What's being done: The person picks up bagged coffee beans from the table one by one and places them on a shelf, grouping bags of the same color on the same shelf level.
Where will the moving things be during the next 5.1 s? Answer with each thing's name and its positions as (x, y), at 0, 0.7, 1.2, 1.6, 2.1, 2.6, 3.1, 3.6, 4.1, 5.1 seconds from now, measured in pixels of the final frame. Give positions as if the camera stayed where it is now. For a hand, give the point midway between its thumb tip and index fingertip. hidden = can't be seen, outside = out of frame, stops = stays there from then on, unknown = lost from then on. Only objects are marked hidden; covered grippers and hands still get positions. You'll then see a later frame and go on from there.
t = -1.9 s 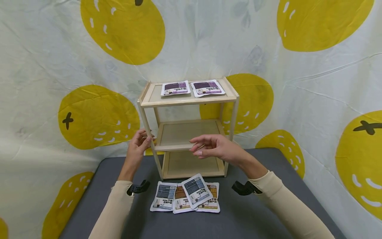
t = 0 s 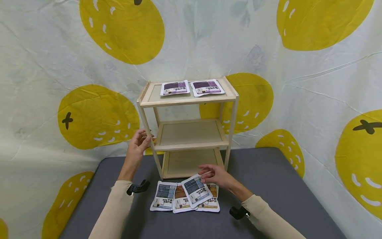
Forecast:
blue and white coffee bag: (196, 191) (196, 190) (194, 191) (197, 190) (201, 192) (201, 192) (201, 191) (201, 187) (201, 182) (200, 171)
right hand: (204, 175) (204, 179) (198, 186) (200, 184) (204, 188) (204, 187) (204, 185) (204, 181) (205, 177) (205, 165)

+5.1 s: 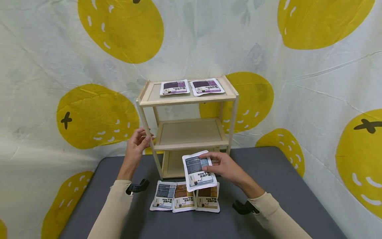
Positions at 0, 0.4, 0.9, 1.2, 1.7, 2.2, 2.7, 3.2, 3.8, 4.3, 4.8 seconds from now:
blue and white coffee bag: (199, 171) (201, 164) (201, 155) (201, 150) (200, 144) (199, 137) (199, 132) stops
right hand: (205, 164) (206, 157) (207, 149) (208, 144) (208, 137) (207, 132) (206, 126) (207, 125) (213, 122) (212, 122) (207, 130)

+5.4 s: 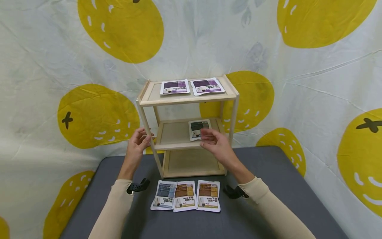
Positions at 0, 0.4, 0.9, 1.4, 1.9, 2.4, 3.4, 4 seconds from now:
right hand: (204, 138) (201, 143) (195, 154) (189, 164) (185, 173) (183, 179) (177, 183) (171, 188)

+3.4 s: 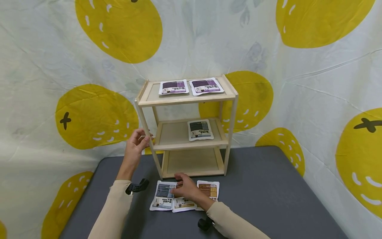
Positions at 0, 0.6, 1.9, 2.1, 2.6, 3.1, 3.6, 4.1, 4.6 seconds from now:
blue and white coffee bag: (164, 196) (163, 196) (166, 195) (168, 197) (172, 194) (174, 189) (175, 186) (176, 181) (176, 176)
right hand: (176, 184) (170, 188) (171, 193) (172, 192) (176, 188) (179, 183) (182, 178) (184, 173) (184, 168)

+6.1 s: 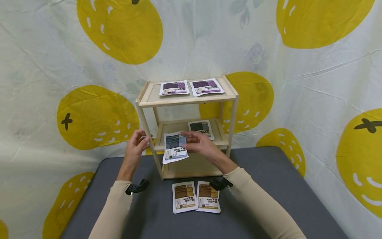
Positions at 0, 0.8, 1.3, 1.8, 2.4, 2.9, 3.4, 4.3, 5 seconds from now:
blue and white coffee bag: (175, 147) (175, 137) (175, 134) stops
right hand: (185, 140) (184, 131) (185, 128) (184, 126) (186, 127) (187, 133) (190, 144) (201, 170) (210, 179)

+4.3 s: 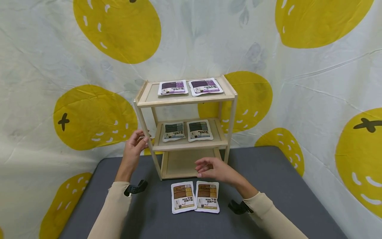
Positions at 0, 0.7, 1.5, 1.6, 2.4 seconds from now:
right hand: (200, 170) (209, 179) (212, 188) stops

